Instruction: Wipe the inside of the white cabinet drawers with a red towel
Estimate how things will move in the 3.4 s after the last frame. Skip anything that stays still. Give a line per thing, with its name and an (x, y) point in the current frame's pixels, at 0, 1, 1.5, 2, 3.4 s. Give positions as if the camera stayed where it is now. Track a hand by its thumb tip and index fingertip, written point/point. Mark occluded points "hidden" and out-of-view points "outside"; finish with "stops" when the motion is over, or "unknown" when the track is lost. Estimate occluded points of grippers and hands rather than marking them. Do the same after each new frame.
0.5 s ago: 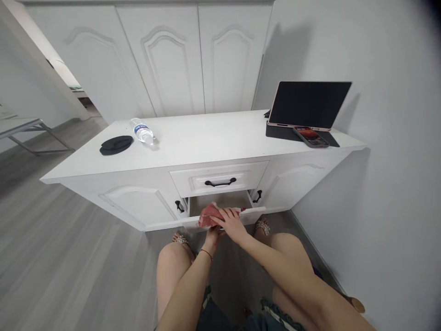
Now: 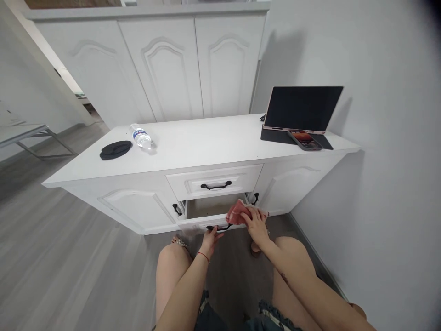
red towel: (240, 212) (213, 228) (200, 235) (203, 227) (266, 215)
white drawer with black handle: (218, 218) (219, 218) (219, 219) (219, 219) (218, 208)
left hand: (218, 225)/(218, 227) (217, 225)/(217, 228) (196, 236)/(196, 235) (192, 236)/(191, 235) (216, 215)/(214, 217)

